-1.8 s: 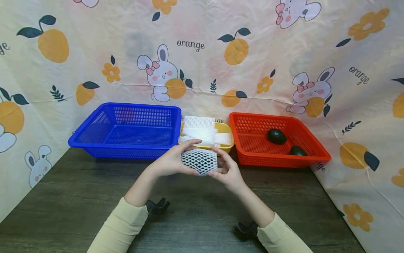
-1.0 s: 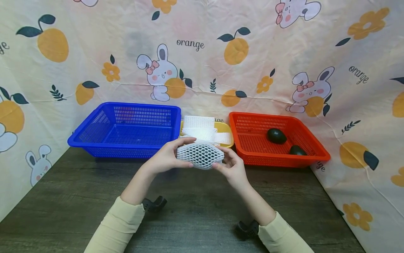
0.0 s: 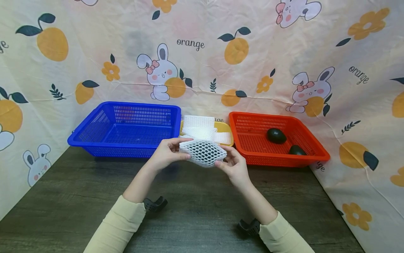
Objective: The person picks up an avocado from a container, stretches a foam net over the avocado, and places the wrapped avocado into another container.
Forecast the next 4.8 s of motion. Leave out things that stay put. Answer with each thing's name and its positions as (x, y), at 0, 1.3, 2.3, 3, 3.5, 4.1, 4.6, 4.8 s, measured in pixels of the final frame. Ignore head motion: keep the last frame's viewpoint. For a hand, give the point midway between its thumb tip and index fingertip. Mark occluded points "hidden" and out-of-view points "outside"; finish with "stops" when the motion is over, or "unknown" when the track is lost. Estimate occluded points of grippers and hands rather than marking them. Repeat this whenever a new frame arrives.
avocado in white foam net: (203, 153) (202, 149) (180, 134) (158, 120) (156, 118) (160, 123) (159, 130) (159, 132)
left hand: (191, 148) (200, 151) (177, 134) (155, 118) (153, 114) (158, 120) (156, 128) (156, 129)
right hand: (215, 155) (214, 153) (238, 144) (243, 154) stops

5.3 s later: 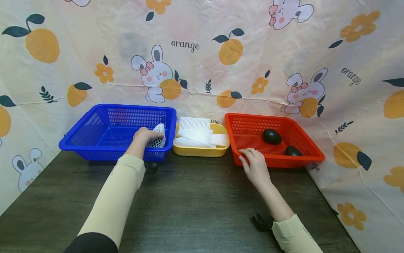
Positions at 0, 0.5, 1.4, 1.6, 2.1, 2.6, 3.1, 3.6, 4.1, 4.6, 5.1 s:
left hand: (153, 135) (155, 137) (156, 136) (156, 136) (154, 136) (155, 131) (163, 123) (174, 120) (175, 134) (170, 150) (169, 148)
right hand: (239, 155) (238, 155) (239, 155) (239, 155) (240, 155) (246, 153) (254, 149) (266, 146) (285, 144) (294, 144) (293, 147)

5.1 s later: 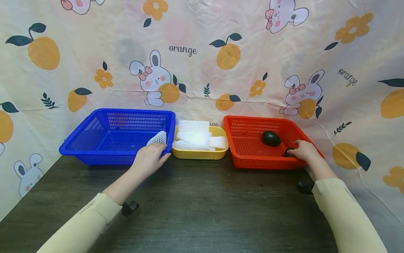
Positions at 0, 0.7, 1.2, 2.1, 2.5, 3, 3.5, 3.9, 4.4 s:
dark green avocado: (290, 153) (289, 152) (289, 151) (288, 149) (288, 147) (288, 142) (283, 135) (278, 134) (270, 136)
right hand: (292, 148) (290, 152) (290, 155) (288, 148) (288, 145) (287, 138) (281, 132) (277, 131) (270, 133)

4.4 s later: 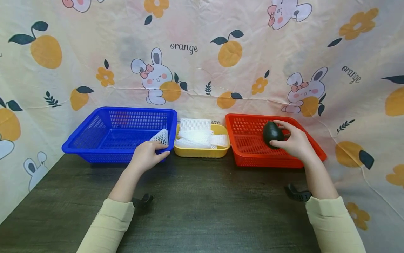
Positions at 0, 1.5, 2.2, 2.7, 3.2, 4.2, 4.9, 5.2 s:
dark green avocado: (273, 134) (243, 155) (230, 164) (222, 171) (217, 179) (215, 183) stops
right hand: (272, 131) (241, 153) (226, 163) (219, 172) (214, 180) (213, 181) (212, 180) (213, 177)

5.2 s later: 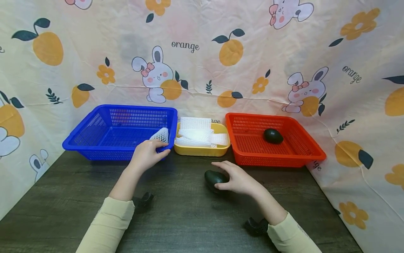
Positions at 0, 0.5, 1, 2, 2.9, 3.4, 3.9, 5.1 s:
white foam net sleeve: (193, 141) (193, 141) (193, 141) (197, 141) (198, 141) (198, 138) (197, 137) (189, 153)
left hand: (169, 148) (169, 149) (174, 140) (192, 139) (190, 139) (191, 133) (193, 133) (182, 148)
right hand: (213, 175) (218, 162) (218, 149) (206, 142) (207, 142) (208, 135) (209, 128) (204, 146)

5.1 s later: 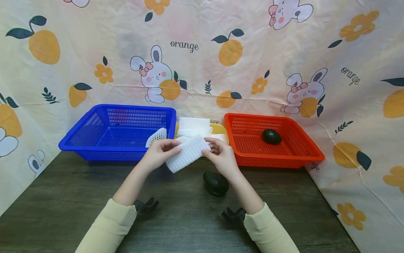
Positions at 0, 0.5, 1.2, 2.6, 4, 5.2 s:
white foam net sleeve: (187, 153) (182, 156) (176, 156) (181, 155) (169, 155) (179, 156)
left hand: (181, 148) (180, 149) (176, 147) (184, 156) (168, 145) (179, 156)
right hand: (202, 146) (197, 150) (191, 163) (192, 159) (188, 164) (189, 161)

